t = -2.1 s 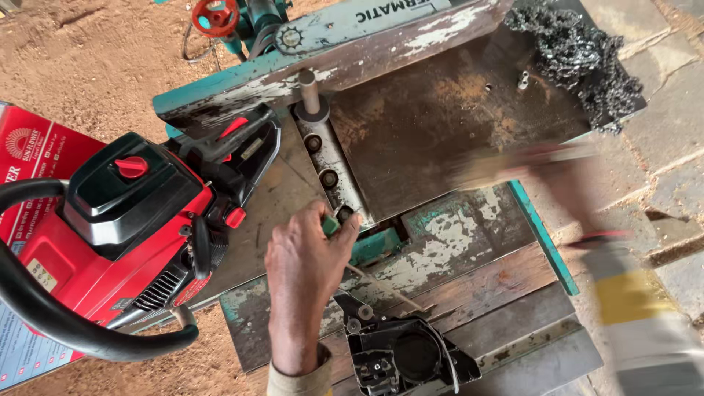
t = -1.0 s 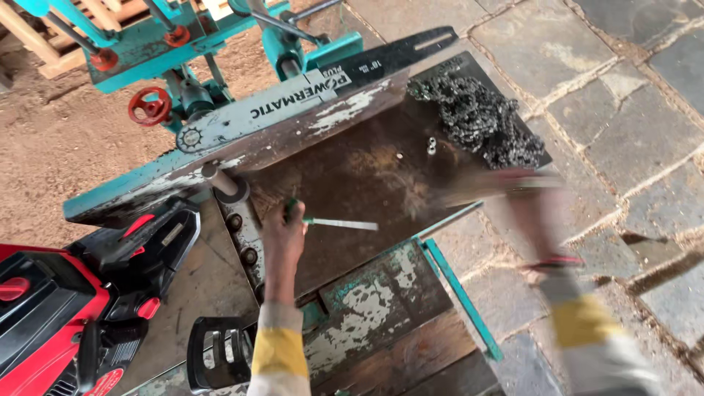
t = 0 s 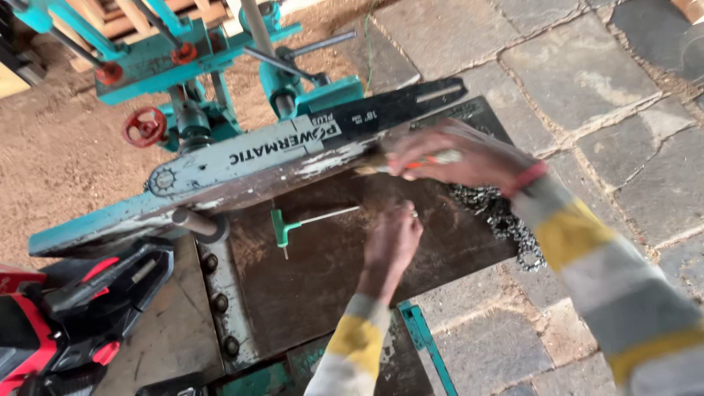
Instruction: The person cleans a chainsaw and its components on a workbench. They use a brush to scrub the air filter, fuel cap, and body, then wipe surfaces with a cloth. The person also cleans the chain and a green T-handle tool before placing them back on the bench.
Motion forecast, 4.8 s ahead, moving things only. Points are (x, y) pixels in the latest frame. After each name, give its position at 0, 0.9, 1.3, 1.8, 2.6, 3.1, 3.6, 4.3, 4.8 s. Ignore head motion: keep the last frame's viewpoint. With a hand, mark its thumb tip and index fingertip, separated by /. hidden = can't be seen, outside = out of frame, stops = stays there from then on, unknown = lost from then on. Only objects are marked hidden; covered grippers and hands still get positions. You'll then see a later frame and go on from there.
paintbrush with orange-red handle: (405, 164) (387, 197) (457, 205) (558, 283) (601, 109) (606, 139) (249, 249) (288, 201) (342, 288)
green T-handle key: (286, 228) (286, 228) (286, 228) (286, 228) (286, 228) (286, 228) (284, 257) (199, 282) (220, 282)
small silver nut: (414, 215) (328, 225) (363, 202) hidden hidden (393, 199) stops
small silver nut: (412, 208) (330, 221) (365, 200) hidden hidden (413, 190) stops
left hand: (413, 217)/(408, 211) (335, 224)/(333, 215) (365, 198)/(361, 195) (393, 184)/(391, 180) (397, 191)/(399, 176) (388, 193)/(373, 167) (287, 261)/(271, 261) (217, 288)/(221, 286) (236, 287)/(230, 289)
right hand: (408, 176)/(397, 173) (397, 210)/(389, 214) (461, 227)/(450, 217) (533, 288)/(532, 276) (587, 115)/(588, 117) (573, 145)/(569, 144) (265, 257)/(246, 250) (304, 219)/(298, 208) (339, 303)/(327, 292)

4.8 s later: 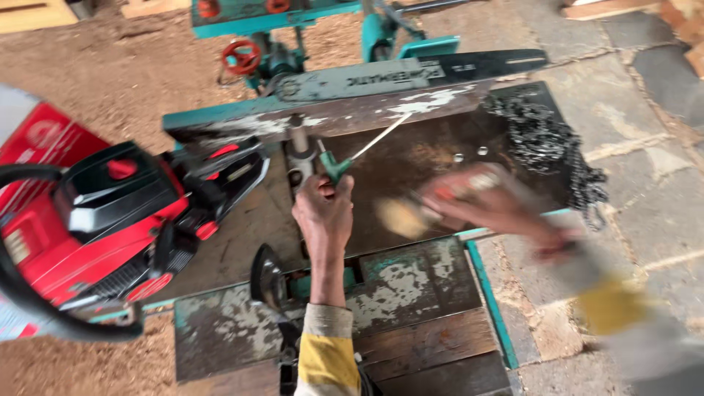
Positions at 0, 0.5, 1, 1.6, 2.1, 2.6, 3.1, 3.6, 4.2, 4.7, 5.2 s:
paintbrush with orange-red handle: (438, 198) (666, 211) (689, 211) (533, 295) (420, 391) outside (449, 311) (412, 206) (356, 203) stops
green T-handle key: (337, 168) (414, 172) (445, 164) (445, 170) stops
red and black chainsaw body: (110, 225) (110, 225) (110, 225) (110, 225) (110, 225) (110, 225) (110, 225) (110, 225) (110, 225) (110, 225) (89, 232)
black clutch cover with brake lever: (284, 330) (284, 330) (284, 330) (284, 330) (284, 330) (284, 330) (284, 330) (284, 330) (322, 395) (412, 240) (388, 273)
left hand: (347, 177)/(336, 180) (410, 182)/(395, 174) (454, 171)/(434, 152) (471, 224)/(477, 209) outside/(433, 310) (424, 321)/(417, 281) (468, 297)/(445, 260) (278, 290)/(225, 273) (313, 294)/(276, 271) (14, 314)/outside (38, 260)/(61, 271)
right hand: (434, 209)/(420, 201) (656, 207)/(654, 208) (658, 206)/(657, 203) (579, 261)/(561, 252) (476, 300)/(475, 287) (458, 316)/(413, 307) (495, 265)/(477, 258) (421, 193)/(426, 186) (351, 372)/(365, 341) (443, 240)/(456, 237) (314, 379)/(330, 372)

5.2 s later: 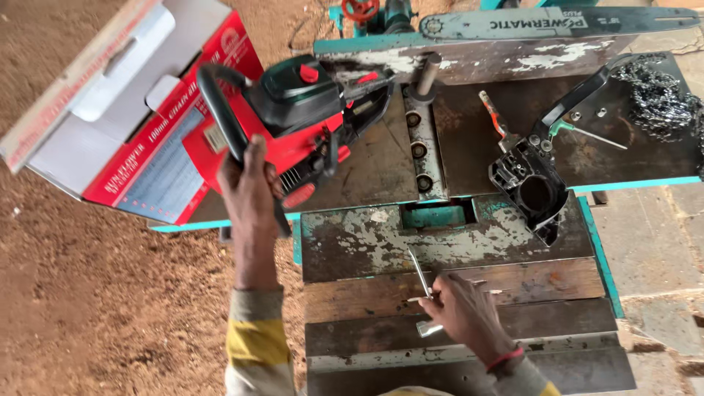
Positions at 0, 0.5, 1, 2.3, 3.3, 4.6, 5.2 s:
red and black chainsaw body: (280, 126) (342, 228) (388, 249) (410, 234) (390, 162) (365, 156) (369, 156)
dirty beige cloth: hidden (257, 268) (257, 268) (528, 346) (525, 170) (416, 114) (401, 124)
silver T-shaped socket wrench: (427, 295) (509, 270) (510, 294) (517, 259) stops
left hand: (254, 138)/(262, 153) (451, 281)/(478, 259) (423, 322)/(392, 248) (478, 346)/(471, 335) (407, 98)/(419, 48) (387, 77)/(395, 29) (387, 78)/(398, 32)
right hand: (425, 295)/(437, 292) (500, 263)/(485, 251) (485, 297)/(487, 287) (532, 301)/(523, 279) (497, 202)/(505, 177) (424, 161)/(408, 147) (455, 141)/(430, 143)

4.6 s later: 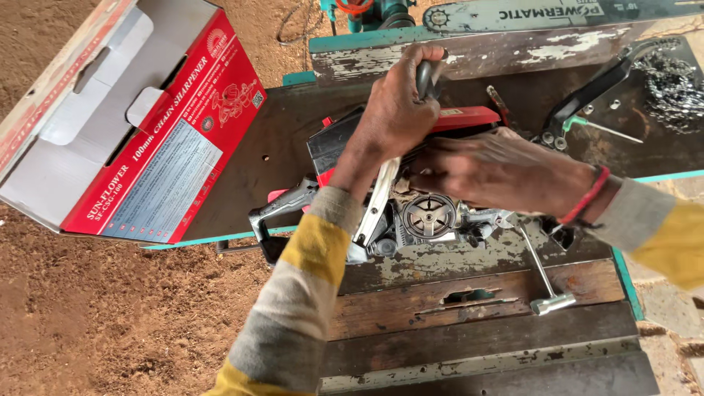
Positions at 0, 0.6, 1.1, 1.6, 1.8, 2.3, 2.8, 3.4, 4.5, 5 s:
red and black chainsaw body: (396, 181) (400, 181) (400, 179) (394, 179) (396, 178) (396, 174) (399, 176) (403, 165) stops
dirty beige cloth: (484, 165) (491, 197) (476, 199) (551, 198) (521, 216) (519, 209) (474, 237) (477, 241) (514, 230) (558, 180)
left hand: (427, 101)/(437, 49) (427, 102)/(440, 52) (428, 103)/(439, 51) (425, 94)/(434, 44) (431, 93)/(439, 44) (427, 99)/(435, 47) (432, 95)/(441, 46) (424, 89)/(440, 39) (421, 86)/(436, 42) (418, 78)/(430, 37)
right hand: (463, 189)/(446, 175) (506, 178)/(477, 177) (499, 181)/(486, 174) (559, 189)/(567, 177) (447, 181)/(449, 171) (577, 171)/(583, 162) (470, 239)/(481, 222) (446, 245)/(456, 237) (522, 224)/(526, 195) (524, 209)/(527, 187)

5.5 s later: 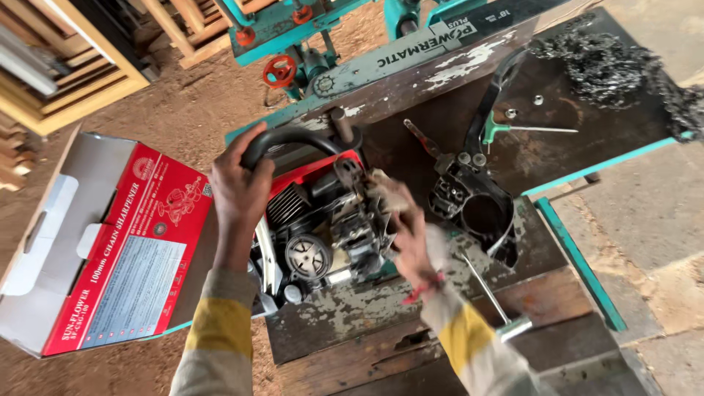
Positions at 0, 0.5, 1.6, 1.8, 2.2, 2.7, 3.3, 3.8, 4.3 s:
red and black chainsaw body: (308, 225) (305, 236) (302, 250) (289, 253) (279, 254) (276, 296) (286, 355) (289, 364) (289, 364)
dirty beige cloth: (401, 220) (406, 228) (333, 177) (333, 181) (323, 213) (381, 316) outside outside (294, 331)
left hand: (264, 161)/(261, 127) (267, 175)/(268, 136) (265, 168)/(251, 143) (261, 169)/(249, 145) (252, 181)/(255, 167) (278, 276)/(263, 247) outside/(318, 387) outside/(189, 359) (358, 299)/(347, 280)
right hand: (402, 229)/(404, 205) (381, 187)/(364, 159) (297, 239)/(289, 233) (312, 229)/(316, 229) (305, 299)/(299, 282) (359, 300)/(361, 285) (479, 385)/(433, 343) (228, 344)/(236, 287) (311, 307)/(303, 259)

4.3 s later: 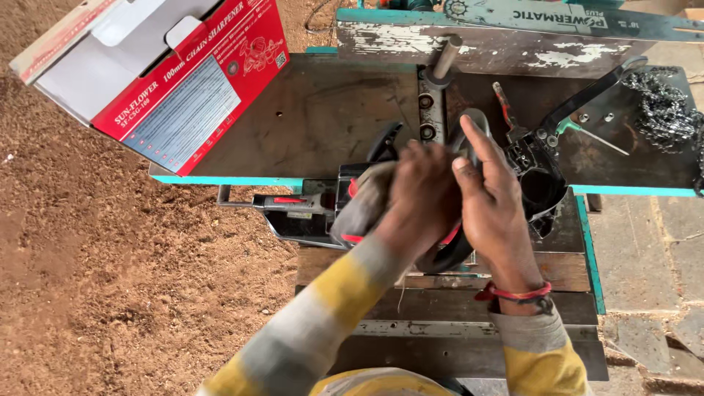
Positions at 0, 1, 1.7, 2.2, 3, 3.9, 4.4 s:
dirty beige cloth: (372, 198) (415, 199) (371, 157) (357, 168) (344, 169) (414, 155) (396, 165)
left hand: (453, 189)/(444, 173) (475, 180)/(477, 171) (457, 192)/(449, 170) (417, 242)/(448, 208) (371, 186)/(370, 162) (473, 197)/(491, 184) (416, 246)/(454, 220)
right hand: (458, 159)/(468, 117) (479, 149)/(483, 114) (465, 155)/(463, 121) (469, 162)/(477, 122) (454, 159)/(462, 121) (452, 152)/(468, 112) (459, 150)/(477, 112)

